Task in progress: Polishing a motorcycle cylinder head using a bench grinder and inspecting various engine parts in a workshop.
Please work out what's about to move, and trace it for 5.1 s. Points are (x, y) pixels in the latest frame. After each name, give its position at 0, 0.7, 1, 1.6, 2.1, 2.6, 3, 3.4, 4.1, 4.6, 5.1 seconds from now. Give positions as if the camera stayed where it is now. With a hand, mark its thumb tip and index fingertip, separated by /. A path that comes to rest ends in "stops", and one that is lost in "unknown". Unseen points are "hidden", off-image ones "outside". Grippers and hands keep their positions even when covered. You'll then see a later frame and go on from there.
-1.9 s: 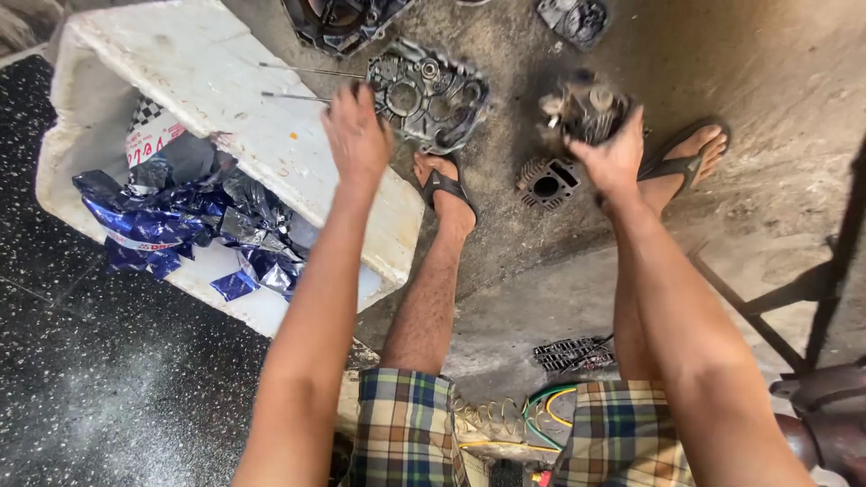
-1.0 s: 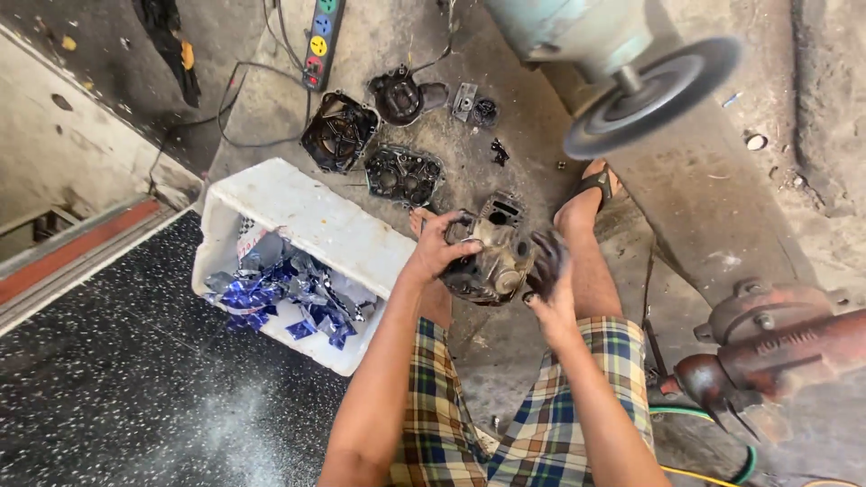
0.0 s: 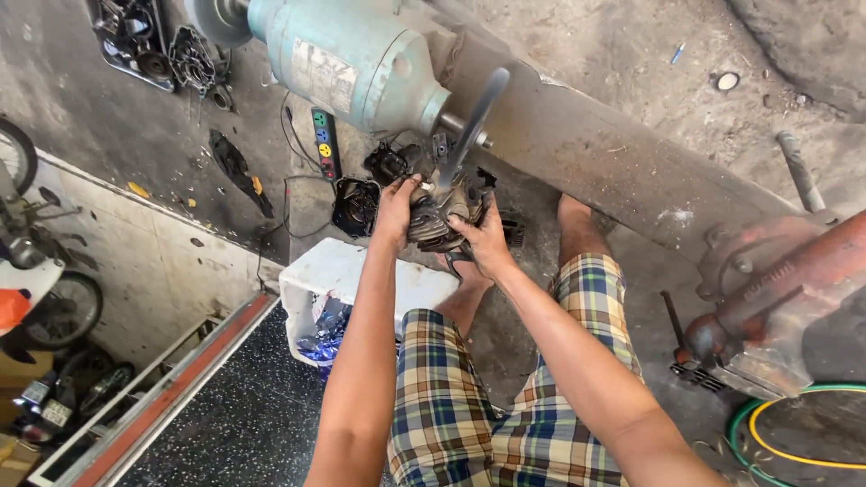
finned metal motorcycle cylinder head: (445, 214) (443, 220) (441, 213) (436, 218) (434, 209) (441, 206) (452, 197) (462, 245) (437, 230) (419, 220) (424, 218)
left hand: (423, 176)/(428, 182) (410, 189)/(413, 192) (422, 176)/(426, 182) (447, 253)/(403, 213) (467, 234)/(403, 210) (481, 228)/(409, 211) (488, 217)/(413, 205) (484, 281)/(419, 276) (441, 253)/(408, 245) (439, 247)/(394, 239) (448, 241)/(404, 229)
right hand: (443, 218)/(462, 191) (440, 239)/(468, 200) (445, 213)/(464, 187) (474, 193)/(451, 195) (471, 183)/(448, 189) (474, 179)/(451, 192) (489, 167)/(466, 185) (469, 207)/(466, 213) (463, 220)/(471, 210) (442, 212)/(439, 205) (450, 211)/(444, 214)

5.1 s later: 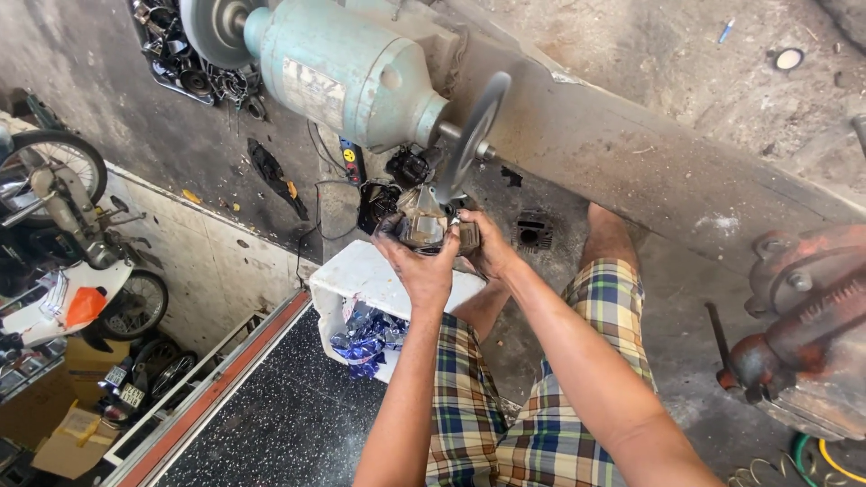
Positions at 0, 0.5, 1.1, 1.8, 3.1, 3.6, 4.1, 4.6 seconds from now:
finned metal motorcycle cylinder head: (432, 223) (465, 230) (427, 230) (430, 212) (448, 226) (448, 208) (448, 210) (424, 206)
left hand: (454, 249)/(407, 236) (478, 267)/(432, 246) (430, 235)/(399, 220) (444, 219)/(395, 205) (465, 256)/(414, 222) (455, 243)/(421, 206) (458, 233)/(422, 202) (435, 227)/(397, 204)
right hand: (460, 215)/(455, 217) (487, 223)/(488, 212) (472, 201)/(453, 211) (477, 183)/(462, 208) (481, 194)/(460, 198) (462, 219)/(463, 197) (464, 212)/(464, 200) (444, 210)/(447, 195)

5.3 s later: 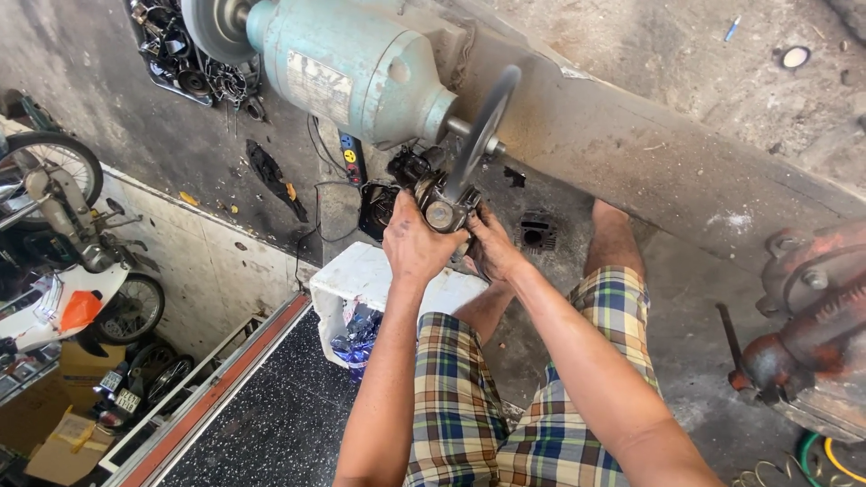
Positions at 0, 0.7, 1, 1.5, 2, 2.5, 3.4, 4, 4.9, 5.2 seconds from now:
finned metal motorcycle cylinder head: (445, 204) (439, 201) (444, 201) (439, 216) (440, 222) (460, 221) (481, 246) (469, 227) (461, 209) (454, 216)
left hand: (461, 236)/(419, 204) (456, 230)/(414, 205) (460, 232)/(416, 203) (452, 245)/(407, 217) (449, 254)/(408, 220) (464, 258)/(426, 222) (467, 282)/(468, 224) (425, 249)/(427, 217) (423, 184)/(446, 179) (409, 192)/(437, 180)
right hand: (466, 209)/(461, 196) (460, 195)/(459, 188) (466, 200)/(459, 196) (446, 227)/(451, 199) (465, 242)/(469, 203) (469, 247)/(479, 194) (515, 208)/(498, 197) (481, 228)/(497, 191) (459, 233)/(497, 200) (449, 244)/(492, 202)

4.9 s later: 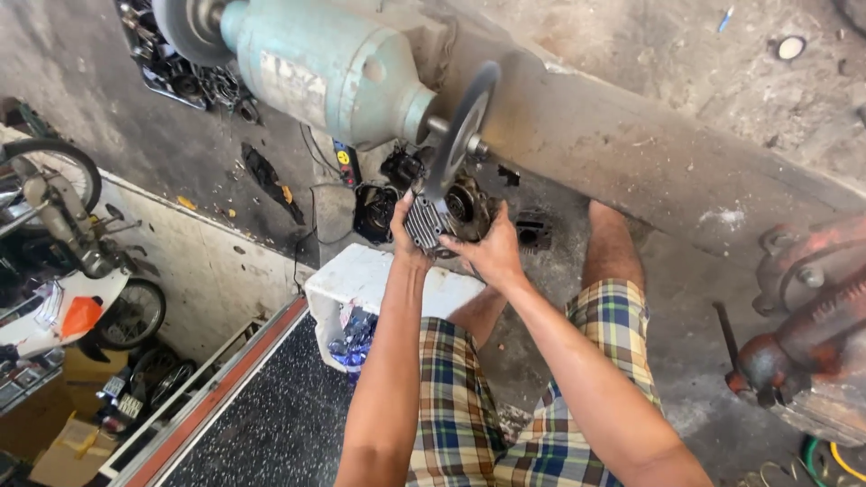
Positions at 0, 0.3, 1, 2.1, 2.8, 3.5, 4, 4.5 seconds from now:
finned metal motorcycle cylinder head: (447, 216) (439, 223) (429, 232) (432, 213) (423, 203) (422, 222) (410, 222) (416, 210)
left hand: (408, 192)/(431, 186) (393, 200)/(423, 187) (393, 227)/(400, 198) (378, 200)/(405, 179) (374, 179)/(411, 168) (392, 211)/(417, 192) (377, 218)/(399, 195) (368, 212)/(387, 184)
right hand: (444, 241)/(483, 207) (434, 253)/(478, 209) (439, 275)/(473, 225) (427, 249)/(465, 202) (440, 229)/(456, 208) (450, 225)/(457, 209) (438, 219)/(438, 204) (445, 214)/(446, 202)

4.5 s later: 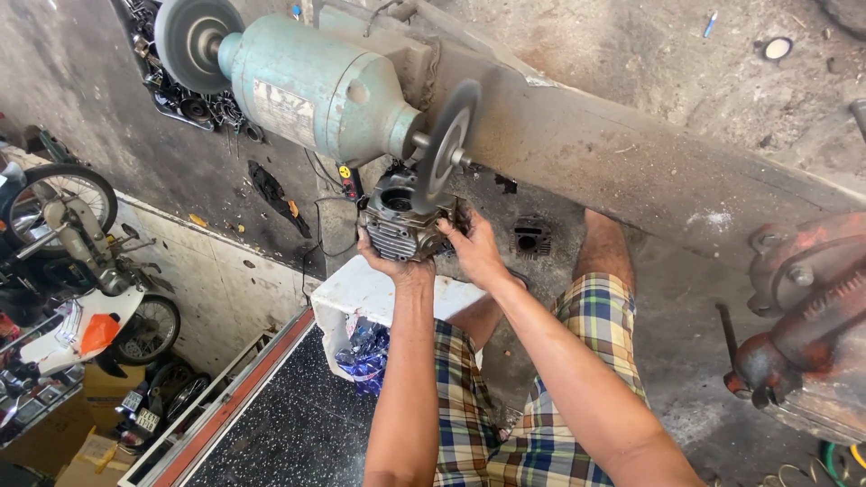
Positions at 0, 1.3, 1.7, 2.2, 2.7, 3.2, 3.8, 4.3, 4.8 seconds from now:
finned metal motorcycle cylinder head: (409, 219) (409, 225) (407, 225) (431, 238) (412, 224) (410, 214) (408, 209) (415, 222) (413, 243)
left hand: (363, 222)/(381, 195) (368, 222)/(390, 198) (360, 222)/(388, 198) (367, 222)/(399, 204) (377, 207)/(414, 206) (375, 190)/(417, 198) (377, 184)/(407, 188) (382, 198)/(420, 201) (388, 235)/(382, 214)
right hand: (435, 223)/(437, 211) (431, 227)/(441, 220) (425, 241)/(441, 217) (439, 269)/(455, 240) (412, 248)/(425, 237) (413, 233)/(424, 226) (425, 223)/(430, 213) (424, 236)/(433, 226) (454, 238)/(452, 238)

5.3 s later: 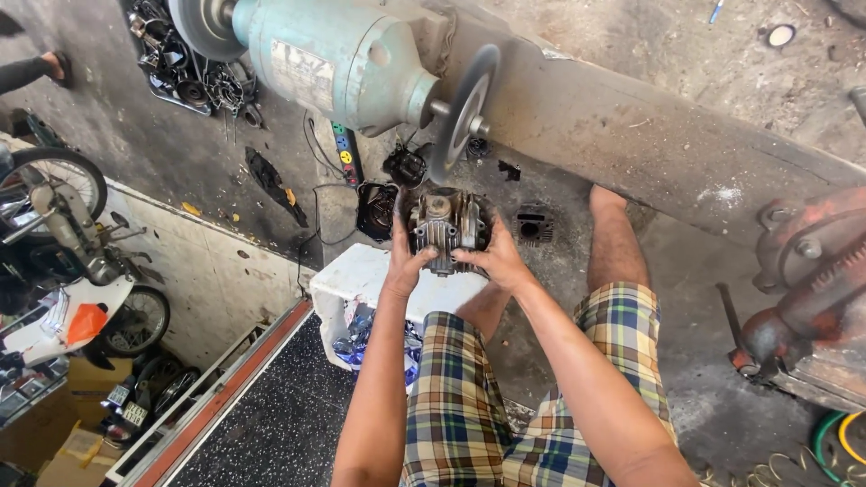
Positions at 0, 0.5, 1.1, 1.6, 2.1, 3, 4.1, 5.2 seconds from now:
finned metal motorcycle cylinder head: (445, 229) (457, 216) (447, 218) (439, 223) (443, 225) (463, 210) (441, 208) (448, 195)
left hand: (449, 250)/(403, 189) (460, 215)/(446, 186) (446, 215)/(425, 189) (444, 215)/(415, 190) (448, 228)/(415, 187) (462, 214)/(444, 181) (425, 204)/(417, 187) (417, 171)/(428, 172)
right hand: (450, 261)/(470, 208) (465, 217)/(485, 201) (466, 219)/(478, 206) (449, 223)/(463, 195) (457, 233)/(470, 202) (468, 221)/(494, 194) (450, 229)/(477, 197) (447, 220)/(475, 203)

